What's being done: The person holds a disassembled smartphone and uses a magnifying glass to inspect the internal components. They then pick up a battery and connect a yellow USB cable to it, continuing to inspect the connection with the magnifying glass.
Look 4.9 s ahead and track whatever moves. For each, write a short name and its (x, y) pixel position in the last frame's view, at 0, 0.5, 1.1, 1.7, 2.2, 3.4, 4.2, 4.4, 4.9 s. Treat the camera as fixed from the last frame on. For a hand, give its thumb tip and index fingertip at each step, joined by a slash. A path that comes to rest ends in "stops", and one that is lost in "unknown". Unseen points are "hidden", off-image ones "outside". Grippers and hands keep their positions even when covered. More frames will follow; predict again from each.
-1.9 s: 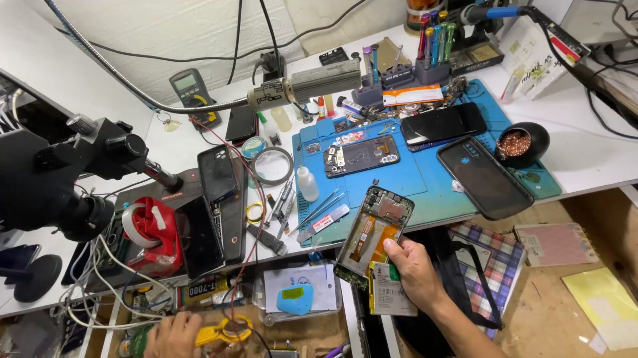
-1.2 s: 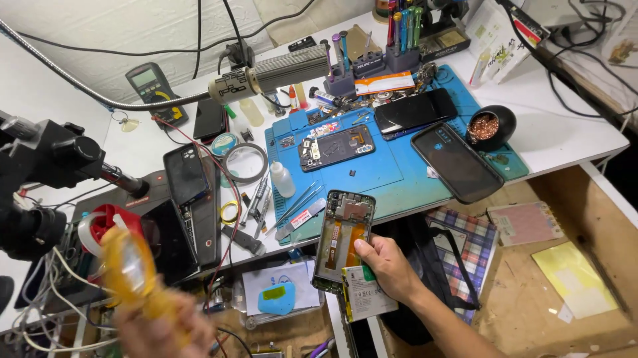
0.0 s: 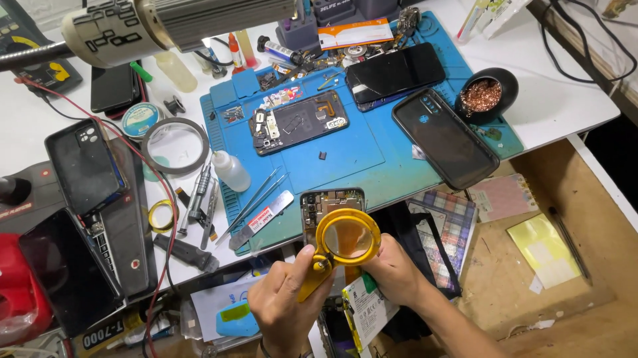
yellow magnifying glass: (338, 249) (342, 251) (340, 249) (341, 264) (344, 270) stops
left hand: (329, 264)/(309, 248) (333, 266)/(313, 250) (331, 265)/(309, 248) (334, 278)/(305, 262) (334, 286)/(306, 265) (333, 294)/(307, 265) stops
right hand: (349, 248)/(349, 270) (351, 247)/(345, 266) (352, 245)/(350, 266) (365, 252)/(336, 255) (364, 256)/(341, 265) (373, 267)/(350, 272) (366, 266)/(349, 268) (367, 259)/(342, 273) (365, 258)/(342, 273)

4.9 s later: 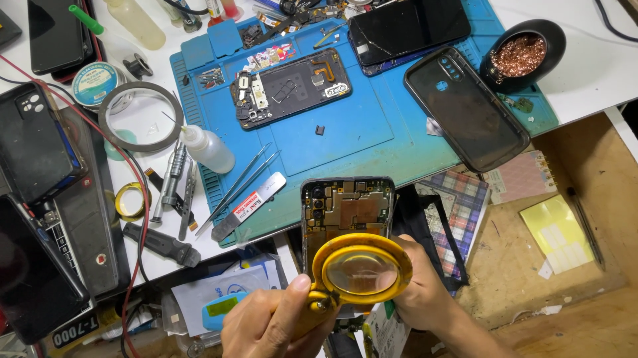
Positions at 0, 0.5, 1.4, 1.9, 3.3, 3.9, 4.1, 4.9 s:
disassembled smartphone with orange flex cables: (346, 253) (345, 253) (349, 248) (348, 248) (349, 248) (350, 239) (362, 238) (376, 234)
yellow magnifying glass: (348, 279) (349, 280) (349, 278) (348, 277) (349, 277) (345, 282) (289, 289) (272, 304)
silver phone battery with yellow edge: (387, 331) (381, 331) (381, 329) (381, 329) (380, 329) (384, 329) (427, 291) (450, 263)
left hand: (331, 298)/(300, 276) (328, 297)/(302, 274) (331, 300)/(303, 273) (330, 298)/(302, 274) (331, 299)/(304, 276) (329, 298)/(295, 280) (299, 302)/(258, 276) (291, 276)/(247, 260)
right hand: (376, 269)/(344, 278) (374, 274)/(340, 275) (368, 269)/(351, 270) (363, 265)/(348, 269) (371, 272)/(347, 267) (361, 257)/(348, 256) (380, 220)/(353, 235) (382, 222)/(405, 255)

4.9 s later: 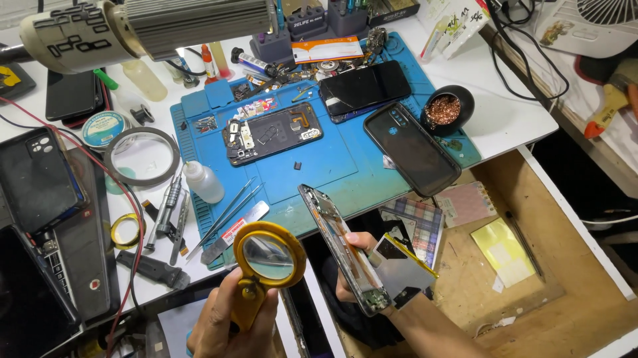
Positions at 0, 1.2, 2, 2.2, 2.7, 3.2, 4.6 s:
disassembled smartphone with orange flex cables: (344, 249) (315, 244) (315, 245) (313, 242) (322, 232) (322, 231) (317, 254)
yellow magnifying glass: (262, 266) outside outside outside outside outside outside
silver phone battery with yellow edge: (403, 268) (347, 290) (344, 292) (342, 298) (337, 301) (329, 306) (352, 308)
left hand: (273, 286)/(236, 270) outside outside outside/(281, 354) (328, 346)/(315, 323) (323, 332)/(323, 347) outside
right hand: (348, 238)/(368, 265) (330, 239)/(314, 250) (329, 240)/(315, 255) (329, 242)/(326, 262) (335, 242)/(342, 266) (334, 243)/(348, 271) (334, 250)/(350, 274)

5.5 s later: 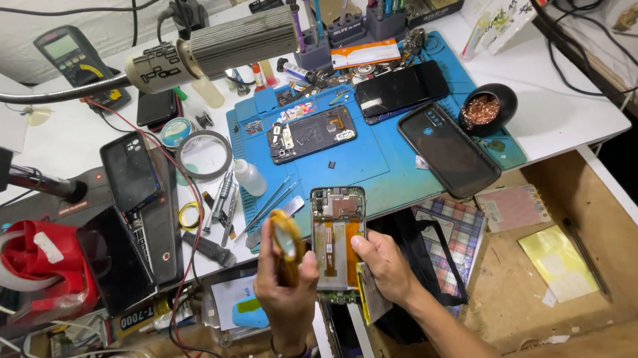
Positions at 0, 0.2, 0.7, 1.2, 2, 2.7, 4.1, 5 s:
disassembled smartphone with orange flex cables: (338, 245) (328, 267) (327, 269) (327, 275) (338, 279) (341, 271) (344, 264) (344, 260)
yellow magnifying glass: (286, 249) (272, 243) (269, 240) (267, 246) (287, 253) (280, 259) (337, 254) (339, 256)
silver phone battery with yellow edge: (372, 294) (368, 312) (364, 299) (370, 309) (377, 300) (381, 300) (379, 298) hidden
left hand: (308, 255)/(273, 225) (298, 249)/(298, 245) (301, 253)/(300, 246) (301, 256)/(298, 248) (316, 261)/(312, 253) (293, 287)/(254, 242) (328, 291)/(321, 256) (332, 297)/(321, 258)
right hand: (353, 241)/(346, 259) (344, 252)/(334, 273) (338, 253)/(319, 270) (345, 267)/(337, 288) (343, 254)/(322, 257) (350, 251)/(357, 264) (350, 258)/(342, 264) (345, 253)/(337, 258)

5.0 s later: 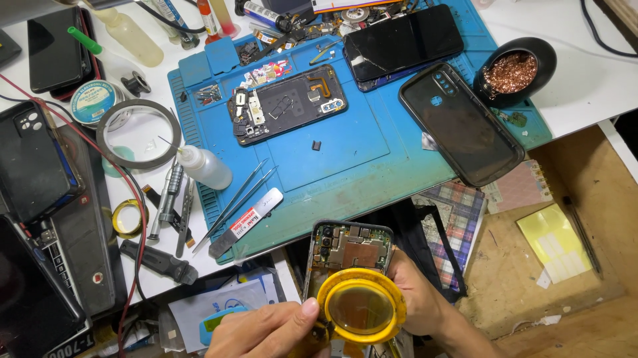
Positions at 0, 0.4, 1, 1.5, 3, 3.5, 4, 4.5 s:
disassembled smartphone with orange flex cables: (346, 292) (346, 292) (346, 292) (347, 293) (347, 289) (366, 244) (363, 251) (360, 255)
yellow magnifying glass: (350, 314) (350, 314) (350, 313) (350, 315) (211, 323) outside outside outside
silver phone battery with yellow edge: hidden hidden hidden hidden (401, 339) (394, 307) (392, 319) (361, 311)
left hand: (330, 339)/(315, 293) (329, 339)/(315, 292) (328, 339)/(314, 292) (321, 336)/(313, 294) (235, 321)/(175, 309) unknown
right hand: (349, 286)/(334, 287) (351, 285)/(337, 289) (355, 280)/(343, 290) (357, 277)/(349, 291) (369, 266)/(347, 274) (388, 239)/(376, 288) (384, 252)/(371, 296) (379, 255)/(387, 305)

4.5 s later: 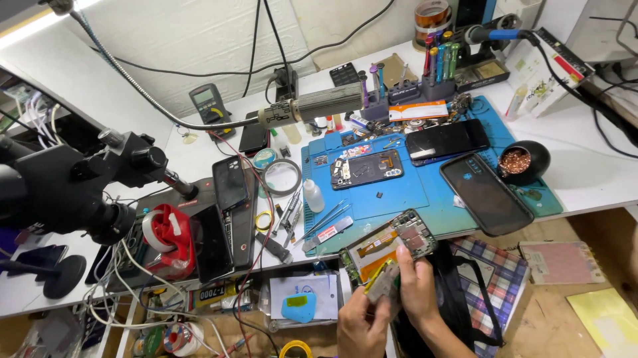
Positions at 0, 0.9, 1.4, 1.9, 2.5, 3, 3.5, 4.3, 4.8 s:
disassembled smartphone with orange flex cables: (389, 249) (410, 220) stops
silver phone battery with yellow edge: (384, 281) (388, 251) (393, 251) (355, 303) (375, 298) (384, 286) (386, 291) (373, 309) (395, 337)
black smartphone: (212, 244) (212, 244) (212, 244) (212, 244) (209, 237) (233, 287) (308, 309) (296, 307) (296, 307)
black battery activation board with white print: (227, 234) (227, 234) (227, 234) (227, 234) (227, 234) (227, 234) (227, 234) (207, 265) (362, 287)
left hand: (383, 298)/(380, 296) (378, 249)/(387, 249) (382, 253)/(391, 245) (327, 292)/(331, 299) (233, 253)/(193, 237) (241, 334)/(208, 274) (301, 344)/(296, 299) (228, 288)/(180, 270) (332, 330)/(330, 259)
right hand: (399, 248)/(402, 283) (422, 230)/(413, 237) (432, 236)/(449, 209) (356, 280)/(338, 271) (372, 273)/(349, 256) (402, 250)/(353, 251) (385, 258)/(363, 264) (366, 268)/(371, 280) (357, 298)/(380, 329)

